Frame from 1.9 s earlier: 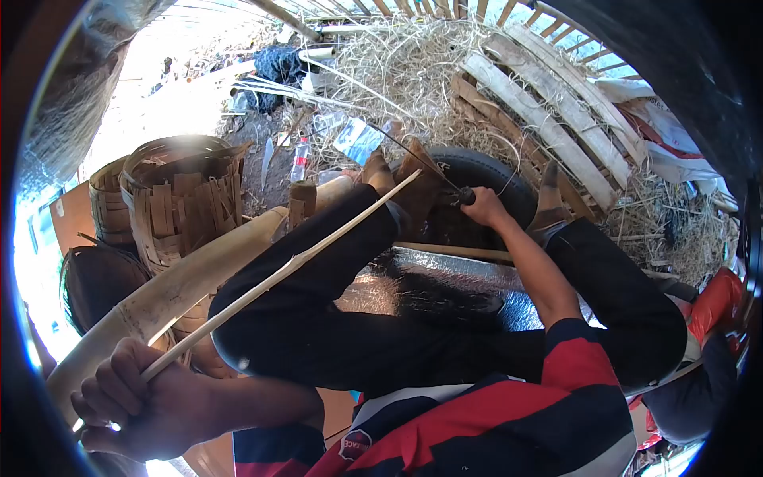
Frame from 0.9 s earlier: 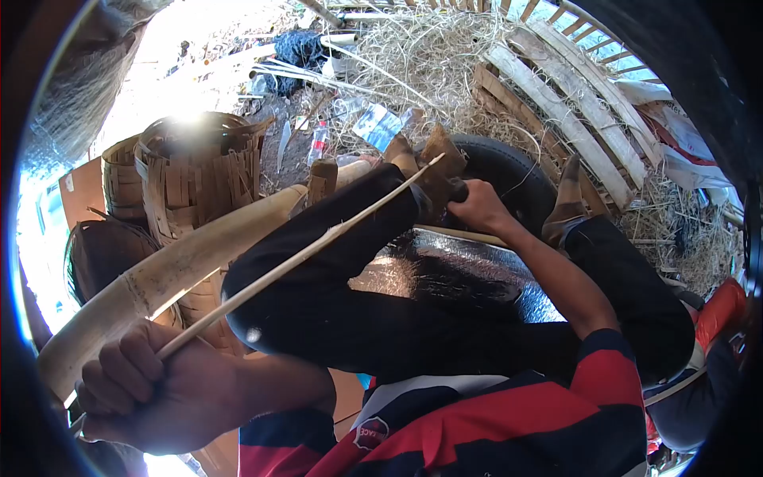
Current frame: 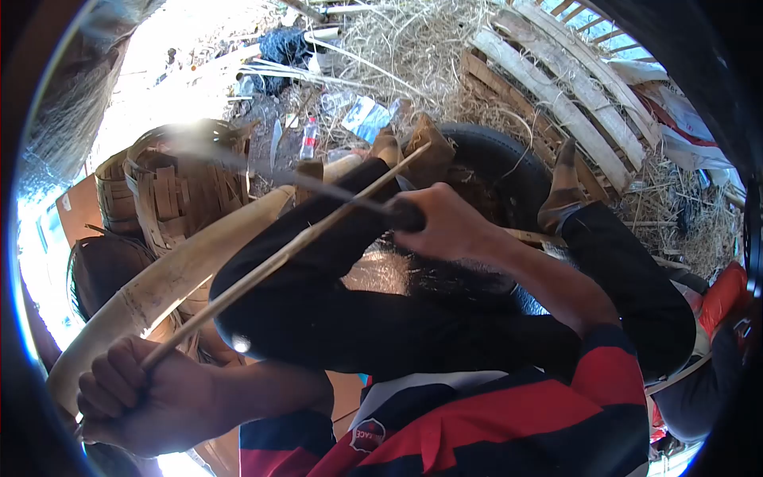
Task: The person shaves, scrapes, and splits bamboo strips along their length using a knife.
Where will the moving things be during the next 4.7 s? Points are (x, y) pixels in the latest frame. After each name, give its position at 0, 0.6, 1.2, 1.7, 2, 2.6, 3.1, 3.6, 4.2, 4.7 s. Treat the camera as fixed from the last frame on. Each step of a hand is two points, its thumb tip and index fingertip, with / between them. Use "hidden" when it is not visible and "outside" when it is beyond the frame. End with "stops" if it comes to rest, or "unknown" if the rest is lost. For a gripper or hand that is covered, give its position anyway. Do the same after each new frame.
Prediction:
long thin bamboo strip: (300, 242) (307, 239) (303, 238) (299, 235) (301, 233) (293, 251) (299, 251) (286, 257) (280, 264) (289, 251)
machete with dark handle: (304, 182) (323, 174) (410, 159) (426, 156) (437, 137) (275, 230) (431, 136) (422, 164) (408, 158) (388, 158)
right hand: (398, 238)/(393, 221) (408, 221)/(405, 205) (449, 193)/(452, 185) (461, 188)/(463, 180) (483, 182)/(485, 175) (399, 250)/(397, 237) (461, 188)/(465, 184) (454, 192)/(453, 183) (436, 190)/(435, 178) (445, 207)/(449, 201)

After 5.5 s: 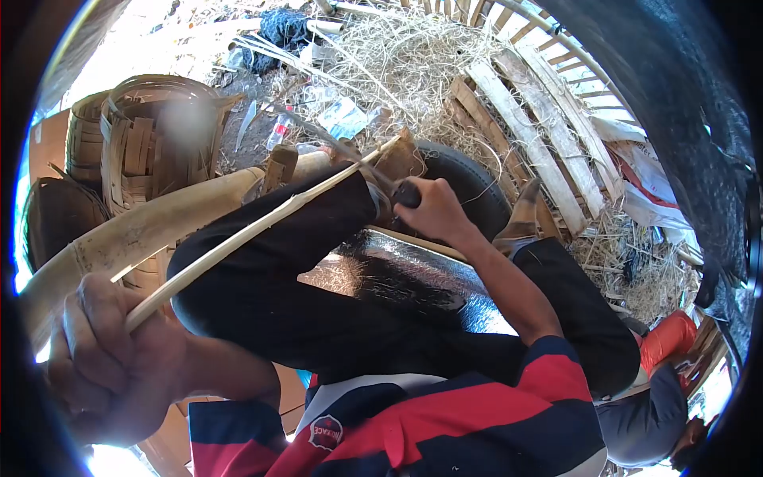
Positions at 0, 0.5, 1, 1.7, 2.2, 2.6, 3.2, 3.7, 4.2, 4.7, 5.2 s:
long thin bamboo strip: (280, 212) (270, 204) (271, 226) (282, 236) (286, 231) (272, 225) (261, 219) (268, 214) (271, 199) (259, 186) (239, 185)
machete with dark handle: (348, 154) (394, 143) (320, 165) (371, 151) (376, 150) (251, 194) (240, 194) (303, 175) (393, 134) (322, 139) (351, 161)
left hand: (75, 387)/(102, 402) (65, 385)/(91, 391) unknown
right hand: (398, 201)/(404, 191) (421, 188)/(430, 184) (390, 225)/(390, 211) (417, 219)/(420, 214) (411, 206)/(414, 200) (381, 226)/(382, 212) (373, 225)/(375, 210) (384, 211)/(391, 201) (420, 196)/(427, 193) (387, 214)/(390, 200) (381, 203)/(383, 193)

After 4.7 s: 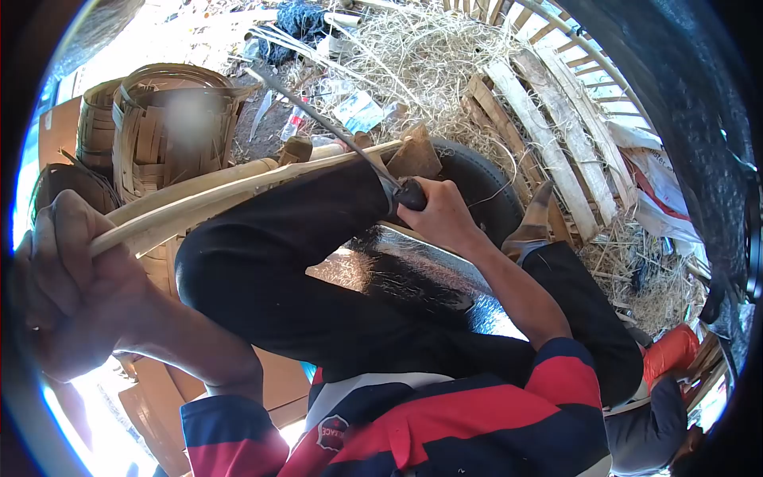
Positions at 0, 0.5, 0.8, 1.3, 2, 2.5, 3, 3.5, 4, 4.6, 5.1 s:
long thin bamboo strip: (272, 179) (250, 179) (252, 182) (254, 183) (274, 176) (273, 175) (242, 188) (245, 192) (286, 188) (283, 198) (281, 198)
machete with dark handle: (337, 134) (366, 156) (397, 135) (392, 131) (421, 143) (369, 95) (426, 133) (394, 138) (373, 140) (361, 153) (279, 150)
right hand: (400, 212)/(403, 198) (394, 200)/(396, 190) (441, 185)/(454, 181) (427, 191)/(430, 190) (456, 192)/(464, 189) (421, 171)/(428, 168) (462, 196)/(466, 191) (423, 202)/(427, 195) (407, 204)/(408, 197) (408, 204)/(411, 195) (376, 213)/(375, 197)

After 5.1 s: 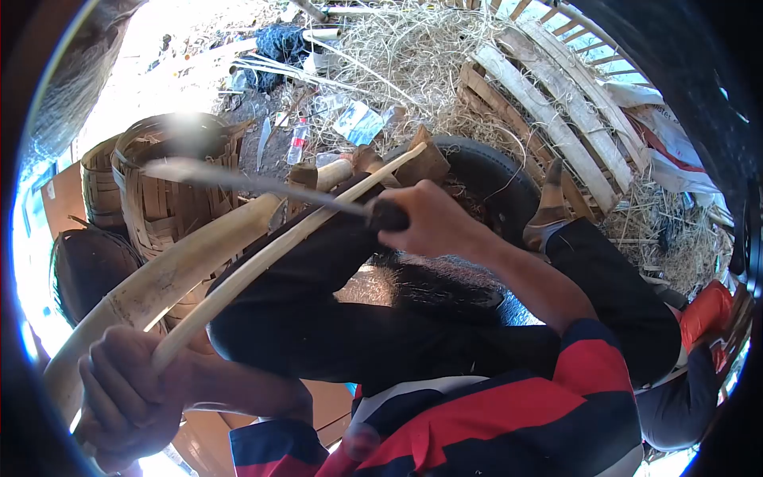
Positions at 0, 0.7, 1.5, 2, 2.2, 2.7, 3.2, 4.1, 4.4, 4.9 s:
long thin bamboo strip: (291, 237) (314, 249) (316, 244) (320, 241) (312, 245) (296, 227) (299, 242) (311, 242) stops
machete with dark handle: (280, 190) (312, 189) (287, 195) (281, 207) (339, 173) (338, 147) (329, 161) (353, 175) (376, 174) (271, 214)
left hand: (102, 425)/(125, 409) (164, 469)/(188, 450) (150, 470)/(178, 454) (131, 460)/(164, 447) (127, 460)/(159, 448) unknown
right hand: (388, 233)/(384, 217) (417, 239)/(414, 226) (402, 232)/(401, 221) (399, 246)/(395, 228) (420, 219)/(415, 205) (409, 198)/(414, 189) (394, 243)/(395, 229) (412, 223)/(413, 213) (419, 213)/(419, 204) (397, 237)/(390, 220)

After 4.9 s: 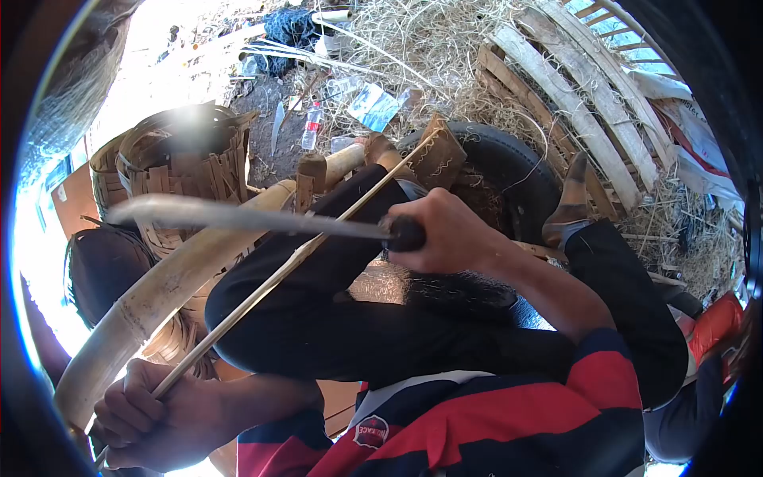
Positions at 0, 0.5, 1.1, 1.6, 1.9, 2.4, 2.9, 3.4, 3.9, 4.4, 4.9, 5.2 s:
long thin bamboo strip: (303, 252) (301, 251) (297, 254) (296, 260) (286, 258) (317, 261) (311, 261) (301, 266) (308, 271) (308, 269) stops
machete with dark handle: (268, 221) (415, 159) (417, 134) (364, 156) (299, 210) (330, 182) (306, 192) (313, 197) (392, 147) (429, 154) (313, 236) (398, 139)
left hand: (108, 453)/(138, 443) (107, 446)/(134, 433) (111, 455)/(140, 446) (112, 454)/(141, 439) (114, 444)/(155, 417) (120, 450)/(152, 429) (115, 448)/(143, 442) (118, 466)/(144, 452) (129, 470)/(153, 452) (128, 463)/(152, 446) (122, 460)/(146, 443) (121, 462)/(146, 444)
right hand: (402, 244)/(395, 223) (449, 195)/(449, 188) (467, 195)/(471, 188) (439, 212)/(440, 204) (406, 239)/(410, 223) (430, 248)/(434, 233) (415, 264)/(414, 247) (411, 265)/(410, 249) (457, 204)/(462, 196) (467, 192)/(474, 185) (438, 249)/(435, 235) (449, 205)/(450, 198)

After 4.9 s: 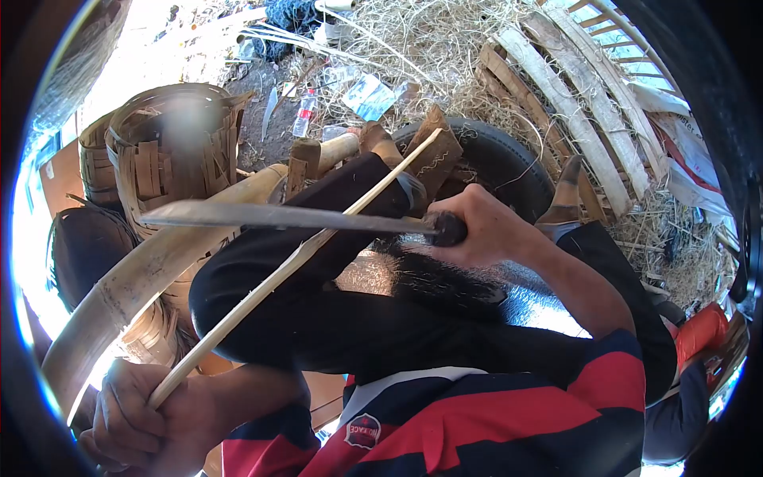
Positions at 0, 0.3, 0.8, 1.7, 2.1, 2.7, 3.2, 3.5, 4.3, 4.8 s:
machete with dark handle: (308, 219) (399, 127) (426, 123) (370, 167) (422, 122) (421, 120) (361, 165) (436, 123) (376, 157) (431, 123)
right hand: (437, 239)/(434, 225) (446, 198)/(447, 190) (452, 188)/(456, 186) (415, 217)/(417, 206) (457, 181)/(460, 179) (460, 178)/(462, 174) (441, 203)/(442, 193) (477, 174)/(482, 169) (451, 200)/(453, 191) (470, 175)/(478, 168)

